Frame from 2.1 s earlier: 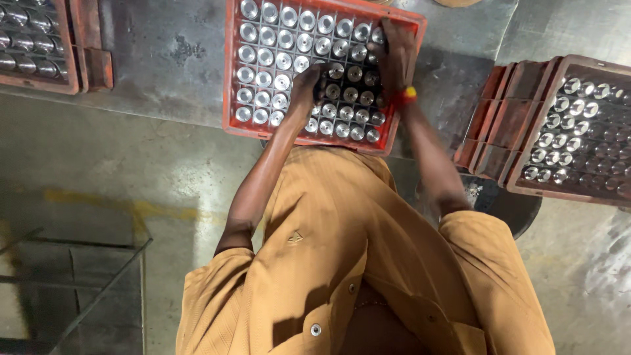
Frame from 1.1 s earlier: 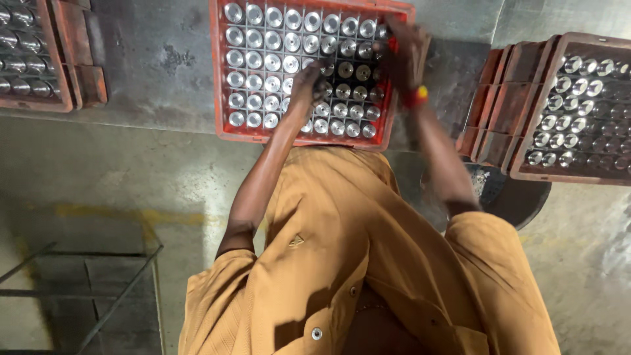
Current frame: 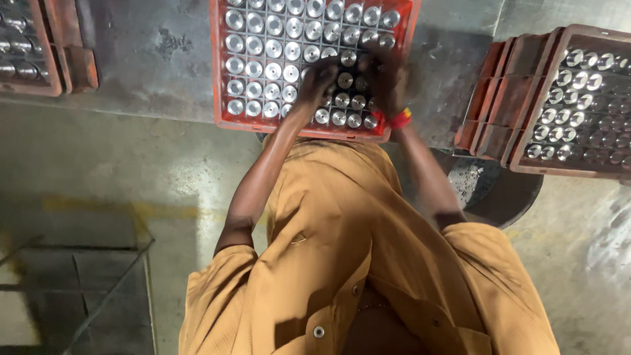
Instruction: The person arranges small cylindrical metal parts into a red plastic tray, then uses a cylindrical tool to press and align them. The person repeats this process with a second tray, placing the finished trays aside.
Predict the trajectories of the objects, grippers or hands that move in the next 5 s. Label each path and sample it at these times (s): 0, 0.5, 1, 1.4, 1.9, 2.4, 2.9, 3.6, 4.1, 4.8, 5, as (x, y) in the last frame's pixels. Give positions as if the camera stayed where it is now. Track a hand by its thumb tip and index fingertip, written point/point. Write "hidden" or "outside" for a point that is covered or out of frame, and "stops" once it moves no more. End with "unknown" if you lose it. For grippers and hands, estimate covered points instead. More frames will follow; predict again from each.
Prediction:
handful of small dark caps: (325, 79) (310, 83) (328, 81) (307, 83) (313, 67) hidden hidden hidden hidden hidden hidden
left hand: (337, 64)/(338, 71) (302, 58)/(316, 68) (334, 68)/(336, 75) (301, 61)/(309, 62) (315, 60)/(316, 36) (305, 62)/(295, 50) outside outside outside outside outside
right hand: (363, 59)/(368, 42) (366, 38)/(365, 31) (333, 86)/(330, 66) (352, 36)/(351, 29) (322, 68)/(317, 63) (337, 35)/(330, 28) (333, 36)/(338, 18) (359, 71)/(367, 55) stops

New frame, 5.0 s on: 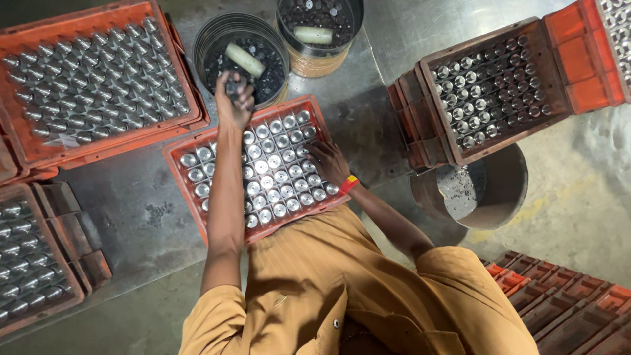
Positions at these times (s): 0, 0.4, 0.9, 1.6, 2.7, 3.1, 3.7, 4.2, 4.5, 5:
handful of small dark caps: (236, 90) (266, 136) (287, 160) (275, 179) (251, 186) (236, 201) (250, 202) (232, 210) (236, 205) (236, 219)
left hand: (224, 65)/(234, 75) (263, 114)/(269, 124) (289, 152)/(291, 154) (272, 164)/(277, 157) (245, 172)/(251, 162) (222, 182)/(232, 186) (239, 185)/(252, 196) (213, 193)/(225, 194) (238, 192)/(244, 187) (223, 203)/(233, 201)
right hand: (305, 155)/(303, 144) (304, 136)/(294, 130) (291, 127)/(278, 136) (267, 173)/(265, 167) (244, 183)/(240, 175) (240, 155)/(232, 152) (252, 182)/(256, 183) (241, 175)/(231, 171) (247, 191)/(238, 173) (251, 194)/(241, 186)

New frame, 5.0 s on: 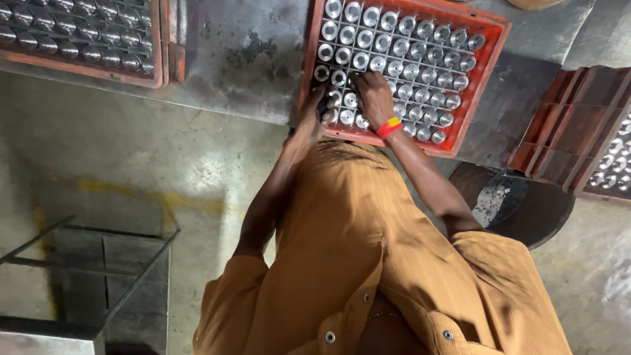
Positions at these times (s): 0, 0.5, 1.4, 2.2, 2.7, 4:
handful of small dark caps: (324, 105) (334, 106) (333, 109) (342, 111) (333, 107) (342, 109)
left hand: (324, 81)/(333, 84) (338, 87)/(339, 89) (337, 84)/(340, 93) (345, 87)/(353, 93) (332, 80)/(342, 91) (352, 84)/(347, 74)
right hand: (352, 90)/(350, 75) (351, 93)/(348, 93) (351, 108)/(353, 99) (357, 102)/(357, 96) (377, 62)/(374, 53) (369, 102)/(368, 91)

